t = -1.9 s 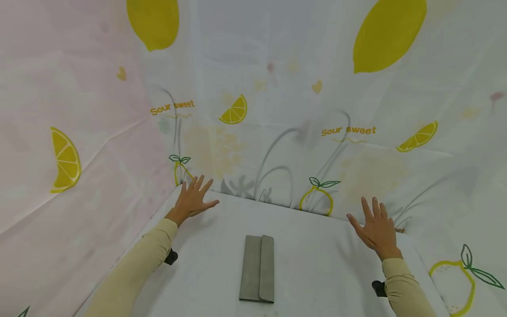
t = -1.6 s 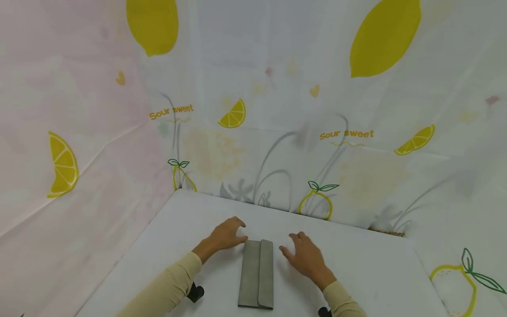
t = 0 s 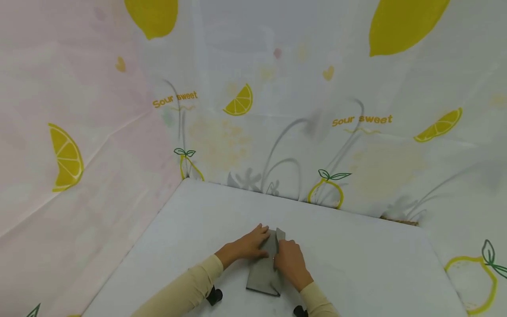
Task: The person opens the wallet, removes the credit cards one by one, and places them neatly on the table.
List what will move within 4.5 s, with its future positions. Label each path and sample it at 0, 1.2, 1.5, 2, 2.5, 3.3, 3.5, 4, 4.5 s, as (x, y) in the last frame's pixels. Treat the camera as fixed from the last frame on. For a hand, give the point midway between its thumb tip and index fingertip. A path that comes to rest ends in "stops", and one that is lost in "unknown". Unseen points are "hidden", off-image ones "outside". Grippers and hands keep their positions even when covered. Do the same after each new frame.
gray folding wallet: (265, 262) (272, 262) (270, 262) (270, 263) (269, 263) (259, 260) (259, 260) (259, 260) (253, 261)
left hand: (265, 245) (264, 219) (253, 221) (275, 252) (266, 235) (235, 231) (233, 231) stops

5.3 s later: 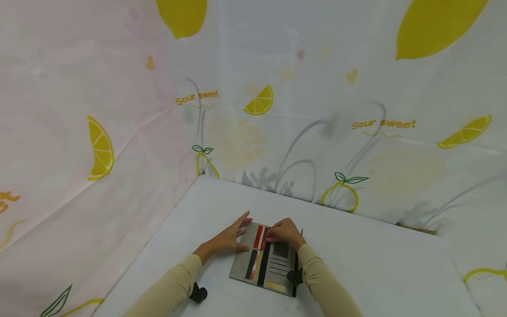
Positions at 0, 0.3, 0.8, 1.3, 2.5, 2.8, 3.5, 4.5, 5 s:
dark red VIP card: (265, 239) (264, 239) (264, 238) (264, 236) (274, 240) (278, 234) (320, 237) (324, 247) (324, 247)
right hand: (263, 233) (263, 233) (262, 232) (260, 231) (278, 236) (283, 228) (325, 233) (327, 245) (326, 245)

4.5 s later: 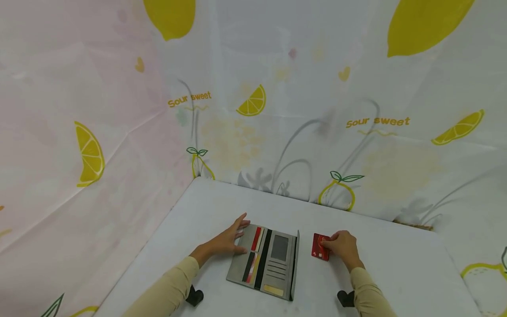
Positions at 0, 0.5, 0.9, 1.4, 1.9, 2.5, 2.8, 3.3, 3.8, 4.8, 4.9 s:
gold card: (260, 240) (260, 240) (260, 240) (260, 240) (260, 240) (259, 240) (259, 239) (259, 239) (262, 240) (271, 241) (273, 238)
right hand: (324, 244) (323, 245) (313, 230) (269, 223) (259, 232) (258, 234) (256, 235) (256, 236) (262, 238) (275, 236) (276, 233)

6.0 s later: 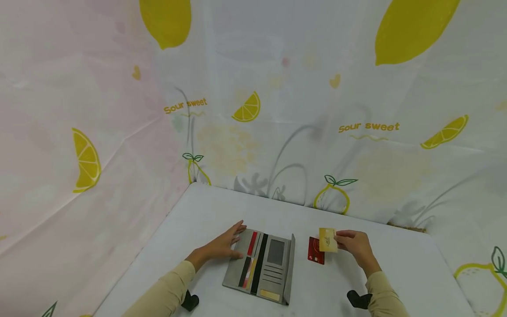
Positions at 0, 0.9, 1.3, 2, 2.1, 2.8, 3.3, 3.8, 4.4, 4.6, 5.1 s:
gold card: (328, 240) (334, 254) stops
right hand: (332, 237) (339, 253) (337, 253) (319, 237) (305, 230) (252, 237) (252, 240) (248, 241) (250, 240) (253, 241) (255, 241)

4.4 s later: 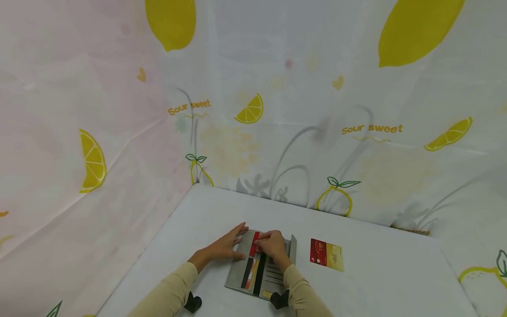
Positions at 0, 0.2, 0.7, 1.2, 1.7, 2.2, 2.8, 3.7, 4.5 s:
red card with magnetic stripe: (256, 244) (257, 244) (258, 245) (262, 244) (285, 231) (327, 241) (353, 257) (350, 261) (350, 261)
right hand: (252, 242) (256, 242) (257, 242) (266, 240) (288, 229) (332, 239) (358, 257) (354, 260) (347, 254)

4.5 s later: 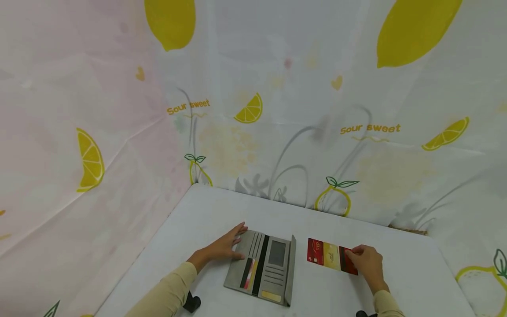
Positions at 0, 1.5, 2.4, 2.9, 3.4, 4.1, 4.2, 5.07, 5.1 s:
gold card: (252, 275) (252, 274) (252, 273) (253, 268) (252, 269) (257, 268) (257, 268) (266, 261) (267, 260)
right hand: (345, 254) (252, 268) (251, 260) (251, 256) (250, 261) (258, 261) (257, 261) (268, 253) (270, 252)

